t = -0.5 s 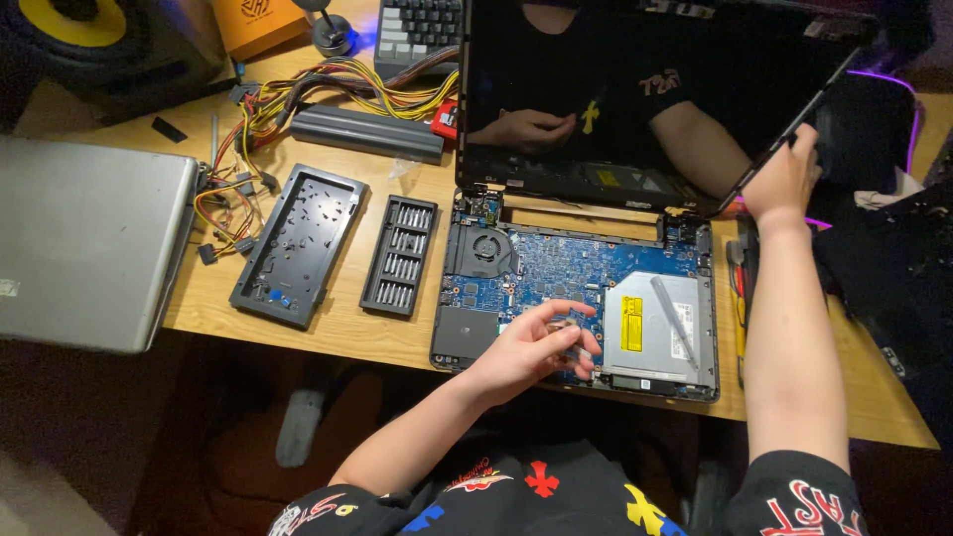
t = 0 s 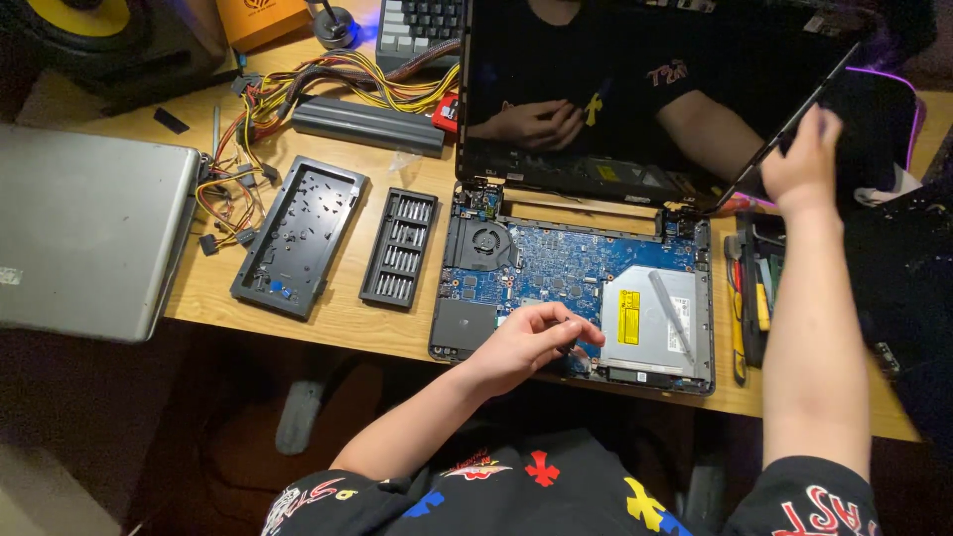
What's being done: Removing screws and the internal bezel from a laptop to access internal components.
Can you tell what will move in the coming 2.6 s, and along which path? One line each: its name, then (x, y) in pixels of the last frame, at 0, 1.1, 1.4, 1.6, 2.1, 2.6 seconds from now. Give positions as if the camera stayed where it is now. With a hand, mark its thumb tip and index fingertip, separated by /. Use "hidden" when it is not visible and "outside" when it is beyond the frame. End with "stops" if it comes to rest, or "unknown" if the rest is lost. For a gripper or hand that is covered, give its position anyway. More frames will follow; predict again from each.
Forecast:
right hand: (775, 142)/(805, 109) (748, 167)/(772, 143) (756, 166)/(775, 142) (749, 163)/(774, 137) (760, 152)/(779, 126) (768, 150)/(783, 123)

